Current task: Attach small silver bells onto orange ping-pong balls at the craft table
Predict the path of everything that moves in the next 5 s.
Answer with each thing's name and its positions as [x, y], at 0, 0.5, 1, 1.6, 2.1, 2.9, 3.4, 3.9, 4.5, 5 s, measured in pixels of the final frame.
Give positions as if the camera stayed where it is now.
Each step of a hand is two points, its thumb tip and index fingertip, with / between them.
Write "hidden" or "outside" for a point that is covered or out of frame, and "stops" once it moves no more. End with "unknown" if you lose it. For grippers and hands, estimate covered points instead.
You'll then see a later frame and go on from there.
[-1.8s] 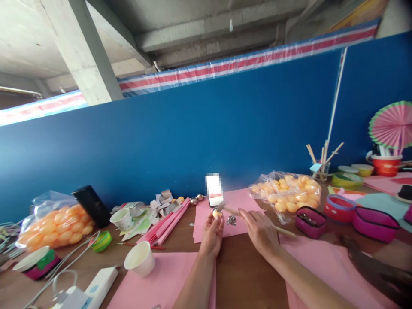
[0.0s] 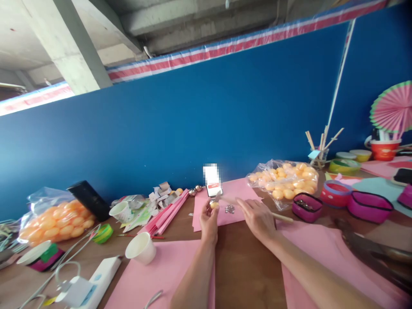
small wooden-handled hammer: [253, 209] [252, 209] [252, 209] [253, 208] [265, 209] [270, 211] [271, 211] [276, 212] stops
orange ball with silver pieces: [214, 205] [214, 206] [215, 206] [216, 206] [214, 206] [213, 206] [214, 206] [214, 206] [220, 207] [223, 207]
left hand: [218, 206]/[211, 198] [220, 207]/[212, 198] [219, 208]/[212, 198] [220, 207]/[212, 199] [218, 207]/[210, 199] [217, 206]/[210, 200] [218, 206]/[210, 199] [219, 207]/[212, 200] [224, 208]/[216, 200] [227, 209]/[220, 199]
right hand: [243, 207]/[237, 198] [242, 207]/[237, 198] [242, 208]/[236, 199] [242, 207]/[236, 199] [249, 203]/[243, 192] [260, 203]/[256, 199] [256, 203]/[245, 197] [246, 207]/[238, 205] [240, 214]/[238, 217] [240, 211]/[238, 212]

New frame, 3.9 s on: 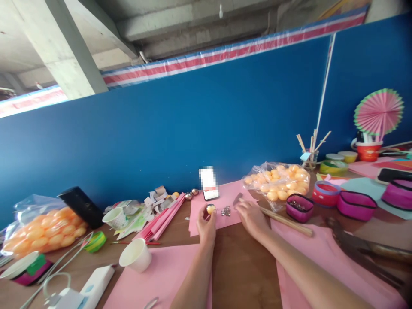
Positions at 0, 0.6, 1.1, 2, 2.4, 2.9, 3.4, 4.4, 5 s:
orange ball with silver pieces: [210, 209] [216, 211] [219, 210] [225, 211] stops
left hand: [214, 210]/[208, 203] [219, 211]/[212, 203] [223, 212]/[216, 202] [228, 215]/[221, 203] [229, 216]/[224, 203] [229, 217]/[226, 204] [229, 217]/[227, 204] [227, 218]/[228, 207] [226, 220]/[230, 208]
right hand: [241, 210]/[234, 208] [236, 217]/[234, 220] [236, 213]/[234, 215] [235, 209]/[233, 210] [232, 212]/[232, 212] stops

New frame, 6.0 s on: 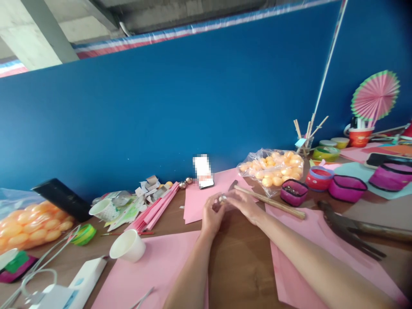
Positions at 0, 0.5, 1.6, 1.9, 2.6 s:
left hand: [225, 205]/[222, 192] [221, 200]/[221, 194] stops

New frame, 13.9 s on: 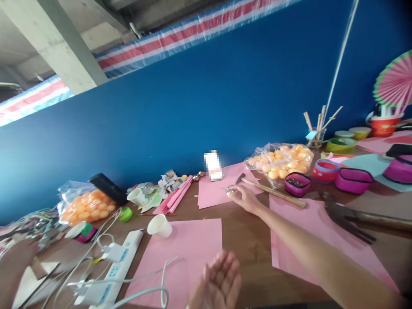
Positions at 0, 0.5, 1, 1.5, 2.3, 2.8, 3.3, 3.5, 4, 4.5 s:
orange ball with silver pieces: [230, 191] [230, 191] [230, 193] [230, 192] [229, 191] [228, 191] [223, 190] [215, 190] [218, 189] [220, 191]
right hand: [232, 196]/[230, 190] [232, 195]/[230, 189] [232, 195]/[230, 188] [231, 193]/[229, 188] [231, 193]/[229, 187] [232, 192]/[229, 186] [236, 187]/[231, 182] [240, 187]/[235, 183] [239, 192]/[234, 191] [239, 191]/[234, 193]

